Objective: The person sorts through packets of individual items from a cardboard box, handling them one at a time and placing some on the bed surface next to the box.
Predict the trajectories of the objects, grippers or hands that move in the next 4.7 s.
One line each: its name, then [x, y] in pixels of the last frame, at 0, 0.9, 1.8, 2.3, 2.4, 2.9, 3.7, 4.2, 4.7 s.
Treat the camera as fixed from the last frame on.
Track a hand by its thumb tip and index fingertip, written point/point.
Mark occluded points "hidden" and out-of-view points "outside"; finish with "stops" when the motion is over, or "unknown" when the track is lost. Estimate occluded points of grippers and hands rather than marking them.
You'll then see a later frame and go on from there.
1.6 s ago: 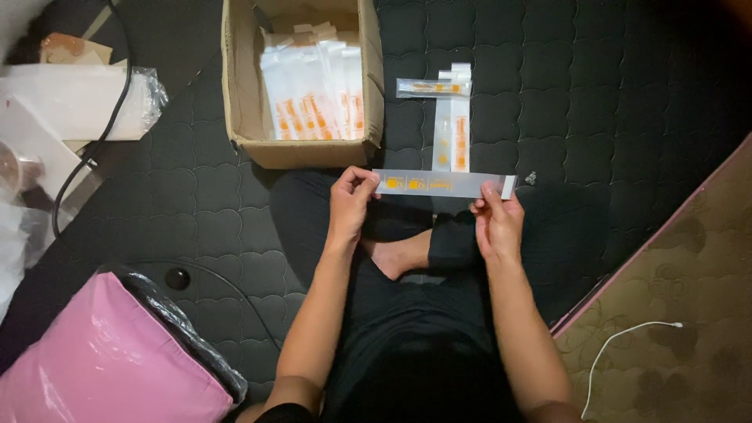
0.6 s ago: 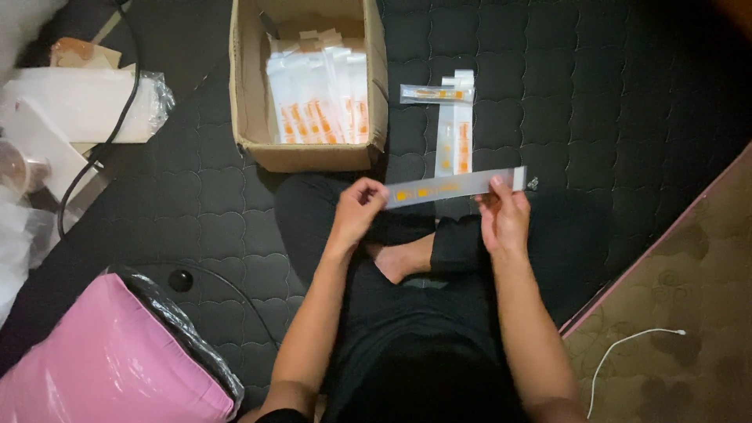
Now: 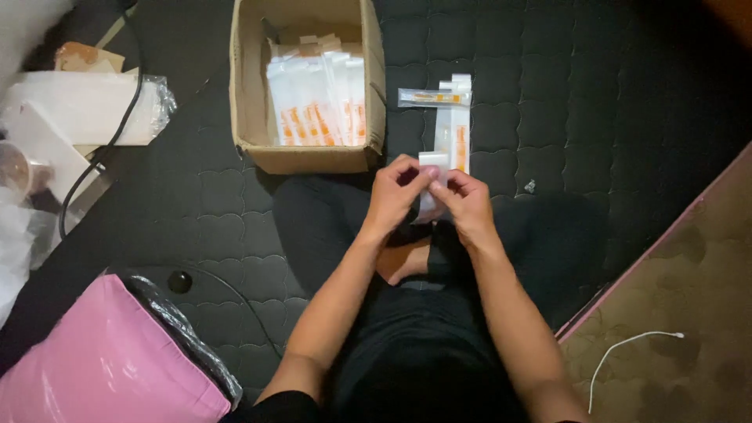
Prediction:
frosted plastic sleeve with orange print: [431, 188] [425, 177] [428, 178] [442, 225] [448, 212] [432, 183] [426, 191] [427, 190] [455, 184]
left hand: [434, 175]/[431, 173] [427, 121]/[424, 133] [431, 124]/[428, 134] [434, 207]/[430, 205] [435, 212]/[437, 201] [443, 145]/[442, 142] [431, 122]/[432, 123] [431, 125]/[432, 124] [400, 145]/[397, 143]
right hand: [428, 183]/[432, 182] [431, 241]/[431, 235] [429, 243]/[428, 236] [448, 241]/[446, 240] [468, 210]/[450, 215] [443, 182]/[431, 183] [432, 243]/[420, 243] [432, 242]/[421, 243] [494, 218]/[522, 213]

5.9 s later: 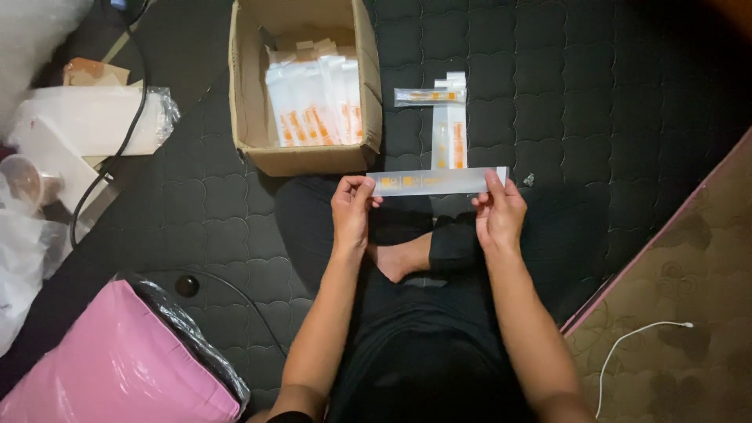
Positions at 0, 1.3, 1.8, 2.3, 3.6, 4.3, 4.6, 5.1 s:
frosted plastic sleeve with orange print: [437, 182] [441, 181] [466, 175] [433, 173] [428, 173] [453, 182] [456, 198] [420, 191]
left hand: [371, 181]/[369, 182] [376, 179]/[373, 179] [418, 212]/[423, 195] [424, 128]/[422, 136] [430, 116]/[428, 121] [403, 156]/[400, 154] [401, 193]/[400, 194] [365, 192]/[363, 194]
right hand: [490, 174]/[493, 177] [486, 177]/[490, 176] [468, 147]/[473, 145] [428, 182]/[422, 178] [433, 229]/[419, 221] [507, 201]/[501, 200] [424, 196]/[427, 185] [471, 181]/[475, 184]

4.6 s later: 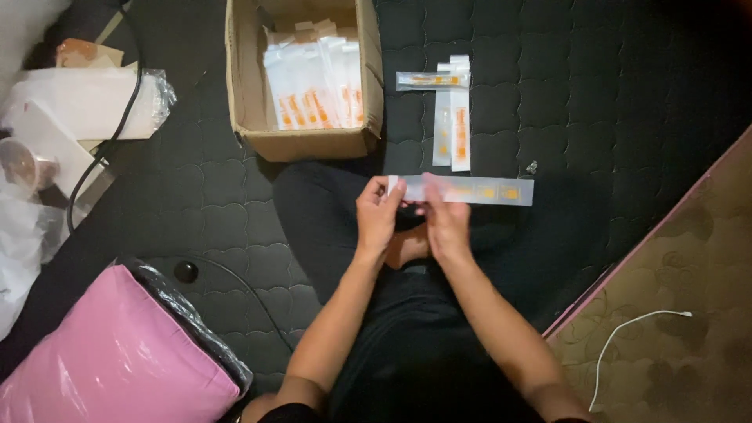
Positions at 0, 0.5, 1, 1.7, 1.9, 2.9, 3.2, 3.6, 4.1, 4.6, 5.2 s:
frosted plastic sleeve with orange print: [459, 190] [423, 183] [426, 183] [429, 185] [451, 197] [430, 178] [431, 181] [430, 184] [429, 192] [449, 204] [433, 162]
left hand: [403, 185]/[402, 186] [367, 184]/[365, 185] [370, 185]/[369, 187] [376, 194]/[373, 196] [410, 242]/[410, 236] [428, 114]/[423, 116] [432, 115]/[428, 115] [435, 119]/[430, 121] [432, 125]/[428, 127] [442, 210]/[447, 202] [443, 121]/[432, 135]
right hand: [427, 188]/[430, 177] [474, 173]/[478, 177] [488, 171]/[490, 175] [490, 167]/[490, 169] [484, 149]/[486, 153] [431, 204]/[433, 200] [430, 228]/[430, 222] [428, 230]/[428, 225] [429, 246]/[432, 247] [443, 201]/[446, 201] [450, 148]/[425, 147]

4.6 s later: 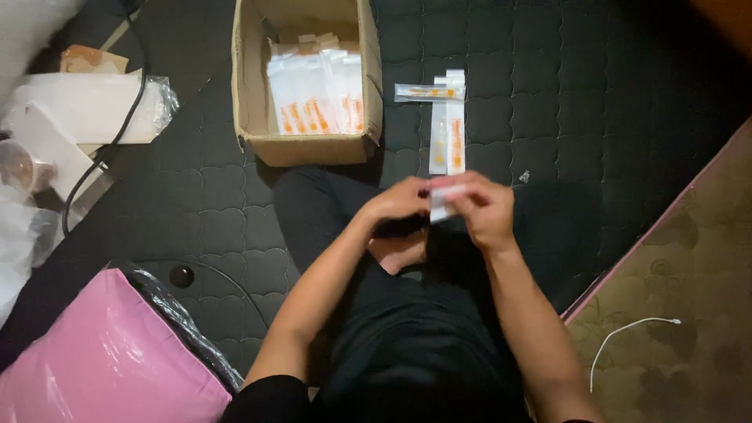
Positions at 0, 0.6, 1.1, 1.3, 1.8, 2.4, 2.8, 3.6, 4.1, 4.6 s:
frosted plastic sleeve with orange print: [444, 202] [430, 162] [420, 152] [423, 157] [434, 152] [457, 150] [452, 143] [447, 135] [437, 138] [436, 123]
narrow clear packet with orange print: [429, 93] [429, 93] [429, 93] [429, 93] [429, 93] [427, 85] [418, 64] [420, 94] stops
left hand: [437, 209]/[442, 202] [440, 120]/[429, 134] [424, 90]/[422, 101] [432, 95]/[426, 108] [448, 117]/[444, 123] [422, 102]/[420, 87] [405, 66]/[407, 67] [416, 87]/[417, 86] [323, 35]/[320, 29] [255, 55]/[256, 33]
right hand: [440, 197]/[442, 198] [446, 147]/[422, 145] [440, 205]/[420, 205] [444, 219]/[424, 219] [445, 193]/[461, 175] [459, 149]/[461, 137] [458, 127]/[455, 126] [442, 127]/[453, 130] [416, 106]/[419, 99] [317, 84]/[322, 85]

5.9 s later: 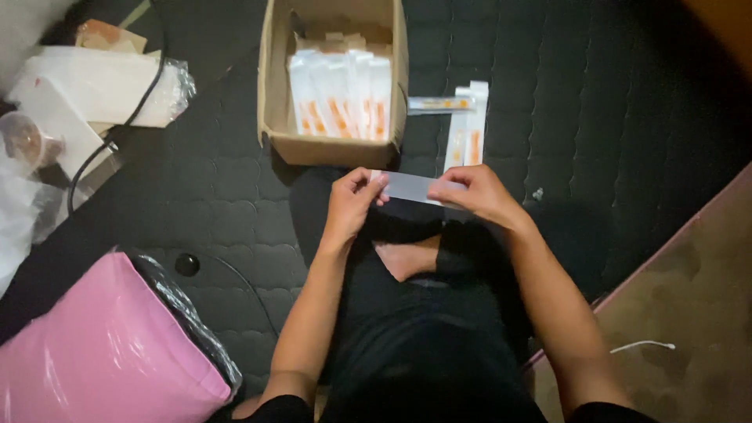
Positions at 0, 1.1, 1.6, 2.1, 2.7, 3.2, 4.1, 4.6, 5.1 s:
frosted plastic sleeve with orange print: [430, 192] [467, 163] [461, 162] [480, 173] [461, 173] [458, 195] [441, 180] [442, 180] [484, 157]
left hand: [385, 180]/[384, 186] [409, 160]/[409, 161] [401, 154]/[402, 154] [421, 203]/[420, 197] [463, 134]/[461, 132] [473, 132]/[472, 130] [455, 117]/[455, 116] [452, 119]/[452, 117] [425, 145]/[425, 139]
right hand: [433, 199]/[435, 193] [524, 158]/[525, 162] [509, 158]/[508, 160] [514, 148]/[517, 146] [460, 177]/[462, 175] [443, 220]/[452, 223] [424, 239]/[429, 230] [425, 240]/[426, 230] [530, 173]/[519, 173]

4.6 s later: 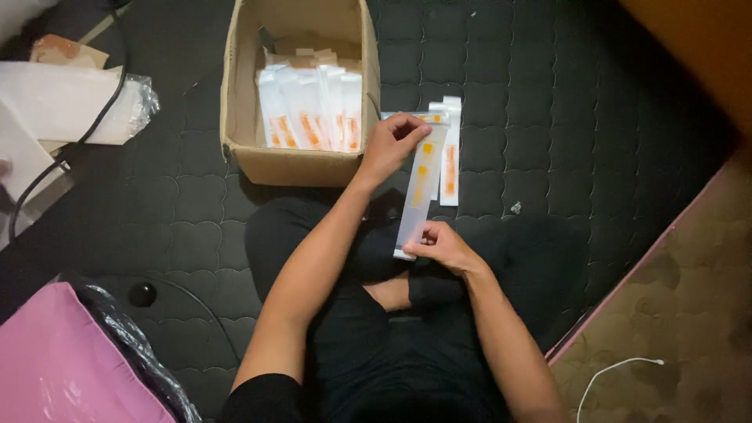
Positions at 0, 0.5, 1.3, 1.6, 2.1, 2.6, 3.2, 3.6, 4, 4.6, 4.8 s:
frosted plastic sleeve with orange print: [421, 192] [461, 168] [449, 166] [450, 165] [448, 166] [467, 179] [439, 168] [433, 175] [430, 162] stops
left hand: [428, 130]/[428, 128] [402, 157]/[402, 150] [387, 165]/[390, 168] [386, 163]/[391, 167] [385, 164]/[390, 168] [406, 202]/[402, 203] [440, 141]/[438, 142] [437, 128]/[434, 129] [430, 114]/[430, 117] stops
right hand: [407, 252]/[408, 242] [508, 182]/[498, 182] [483, 168]/[485, 172] [486, 166]/[488, 172] [488, 166]/[490, 175] [503, 161]/[501, 160] [430, 180]/[434, 178] [425, 214]/[430, 214] [425, 222]/[427, 221] stops

